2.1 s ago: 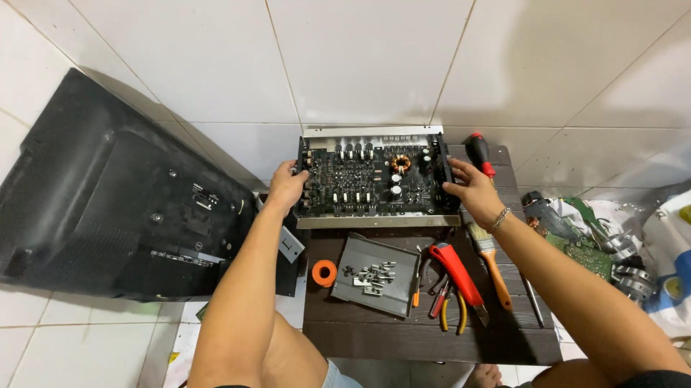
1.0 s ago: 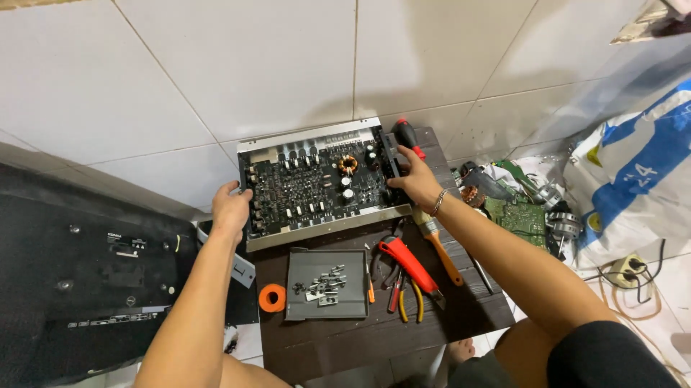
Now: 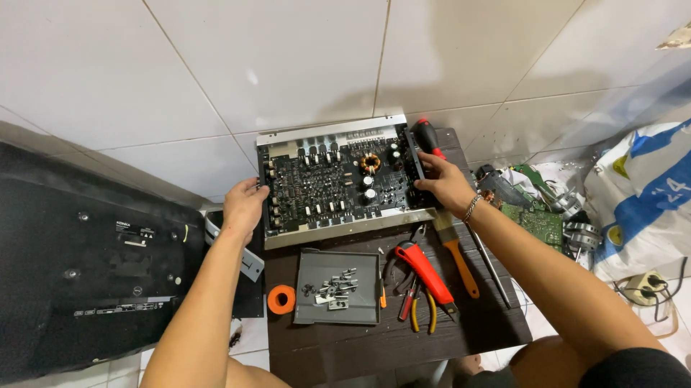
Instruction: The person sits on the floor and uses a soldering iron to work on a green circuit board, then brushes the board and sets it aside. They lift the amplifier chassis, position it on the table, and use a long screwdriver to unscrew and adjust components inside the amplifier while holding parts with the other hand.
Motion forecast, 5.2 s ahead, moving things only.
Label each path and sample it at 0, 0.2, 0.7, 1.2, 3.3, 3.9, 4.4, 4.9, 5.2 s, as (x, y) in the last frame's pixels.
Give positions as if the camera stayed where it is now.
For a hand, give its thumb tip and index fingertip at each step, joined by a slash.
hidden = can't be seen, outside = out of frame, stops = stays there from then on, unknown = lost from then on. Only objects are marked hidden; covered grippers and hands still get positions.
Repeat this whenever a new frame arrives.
long screwdriver with red and black handle: (462, 207) (462, 207) (462, 207) (462, 207) (377, 178) (421, 155) (556, 114) (554, 168) (548, 178)
small metal clamp with screw: hidden hidden hidden hidden hidden (412, 198) (361, 177) stops
left hand: (263, 186)/(251, 181) (263, 186)/(252, 181) (266, 184)/(252, 180) (265, 199)/(252, 197) (346, 198)/(341, 203) (404, 198)/(405, 191) (355, 182)/(356, 176) stops
right hand: (412, 186)/(415, 155) (412, 187)/(416, 155) (411, 186)/(419, 156) (449, 176)/(456, 172) (378, 205)/(358, 209) (426, 192)/(429, 196) (559, 99)/(550, 104) (494, 165)/(504, 164) (487, 174)/(497, 174)

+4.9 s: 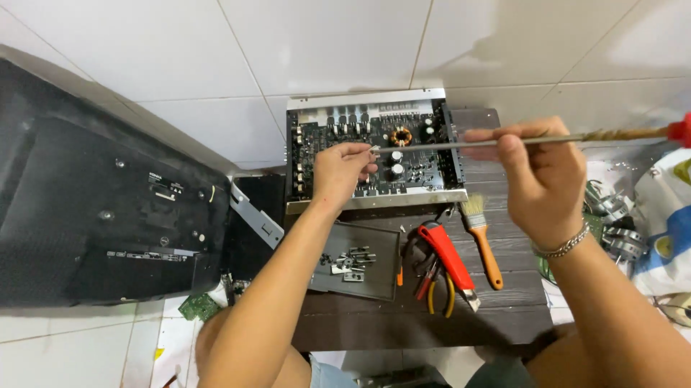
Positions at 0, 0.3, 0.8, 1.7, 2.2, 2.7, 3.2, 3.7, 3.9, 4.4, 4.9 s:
long screwdriver with red and black handle: (561, 138) (555, 149) (545, 143) (506, 123) (499, 134) (487, 132) (472, 121) (452, 96) (452, 107) (467, 104) (452, 104)
small metal clamp with screw: (375, 150) (374, 148) (379, 153) (392, 181) (392, 185) stops
left hand: (366, 156)/(369, 150) (367, 154)/(370, 148) (374, 162)/(378, 157) (384, 185)/(388, 193) (382, 187)/(384, 197) (379, 188)/(382, 200) (382, 188)/(386, 194) (386, 188)/(387, 192) stops
right hand: (502, 134)/(512, 135) (493, 144)/(504, 145) (487, 154)/(491, 150) (477, 148)/(477, 147) (466, 159)/(455, 168) (453, 156)/(449, 155) (436, 151)/(444, 148) (438, 135)/(425, 127) (425, 140)/(435, 131) (436, 135)/(434, 126) (429, 134)/(426, 125)

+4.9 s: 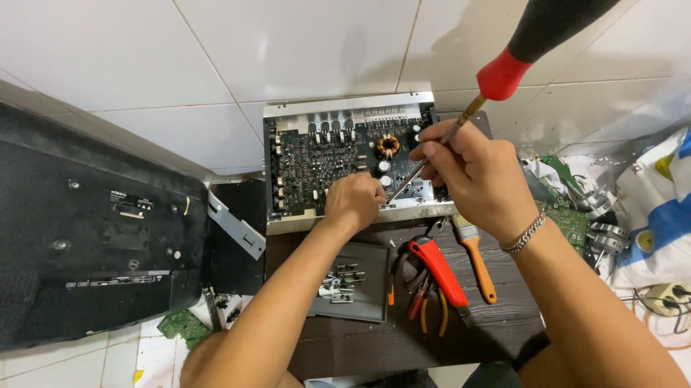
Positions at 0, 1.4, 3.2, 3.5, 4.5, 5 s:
long screwdriver with red and black handle: (460, 122) (454, 120) hidden (479, 146) (544, 163) (534, 181)
small metal clamp with screw: hidden hidden hidden hidden (319, 177) (318, 162)
left hand: (380, 197)/(379, 207) (394, 200)/(393, 192) (289, 175)/(266, 161) (344, 261)/(341, 258) (326, 185)/(318, 178) (326, 169)/(322, 154)

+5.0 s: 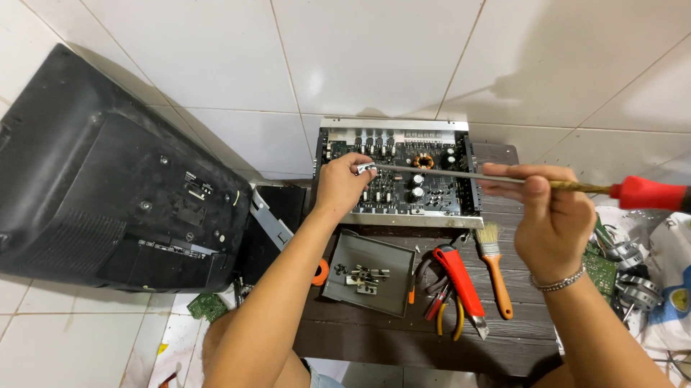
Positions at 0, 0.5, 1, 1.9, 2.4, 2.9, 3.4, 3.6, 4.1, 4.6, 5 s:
long screwdriver with red and black handle: (545, 184) (530, 181) (522, 181) (425, 71) (399, 47) (402, 28) (399, 25) (400, 24) (397, 22) (394, 23) (386, 30)
small metal clamp with screw: (365, 168) (370, 162) (376, 168) (369, 134) (369, 141) stops
left hand: (371, 175)/(369, 163) (368, 172)/(372, 164) (368, 172)/(373, 167) (356, 135)/(365, 139) (352, 139)/(357, 145) (354, 142)/(360, 139) stops
right hand: (532, 176)/(520, 171) (514, 175)/(505, 172) (504, 176)/(497, 174) (416, 75)/(412, 79) (391, 52)/(391, 63) (392, 33)/(393, 42) (390, 32)/(388, 42) (391, 29)/(389, 42) (386, 28)/(387, 36) (384, 32)/(385, 42) (377, 39)/(379, 44)

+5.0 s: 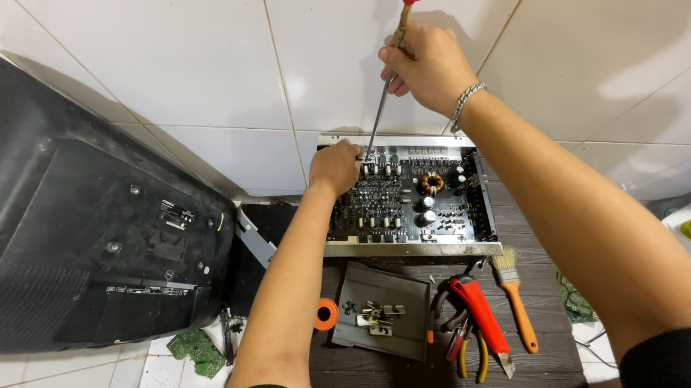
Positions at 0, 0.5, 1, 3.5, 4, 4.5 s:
long screwdriver with red and black handle: (396, 41) (400, 44) (405, 44) hidden hidden (645, 176)
left hand: (355, 162)/(355, 155) (355, 160)/(355, 156) (356, 159)/(356, 155) (326, 159)/(317, 144) (395, 293)/(392, 287) (390, 308)/(385, 301)
right hand: (386, 51)/(387, 57) (392, 43)/(400, 47) (391, 37)/(402, 30) unknown

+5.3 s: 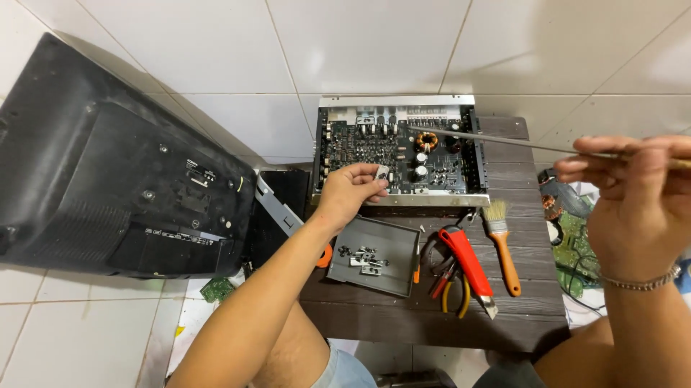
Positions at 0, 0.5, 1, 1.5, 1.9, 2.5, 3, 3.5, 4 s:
long screwdriver with red and black handle: (605, 156) (578, 196) (576, 193) (563, 205) (522, 47) (443, 29) (437, 21) (421, 6) (420, 5)
small metal clamp with screw: (382, 174) (374, 168) (376, 172) (382, 176) (391, 122) stops
left hand: (381, 185)/(381, 171) (374, 180)/(373, 169) (375, 183)/(375, 174) (376, 185)/(379, 173) (383, 121)/(387, 125) (380, 117)/(387, 124) (379, 119)/(385, 119) stops
right hand: (658, 159)/(640, 145) (597, 202)/(592, 184) (585, 193)/(590, 181) (555, 211)/(550, 193) (506, 39)/(505, 56) (458, 9)/(453, 47) (448, 7)/(444, 45) outside/(425, 25) outside/(410, 7)

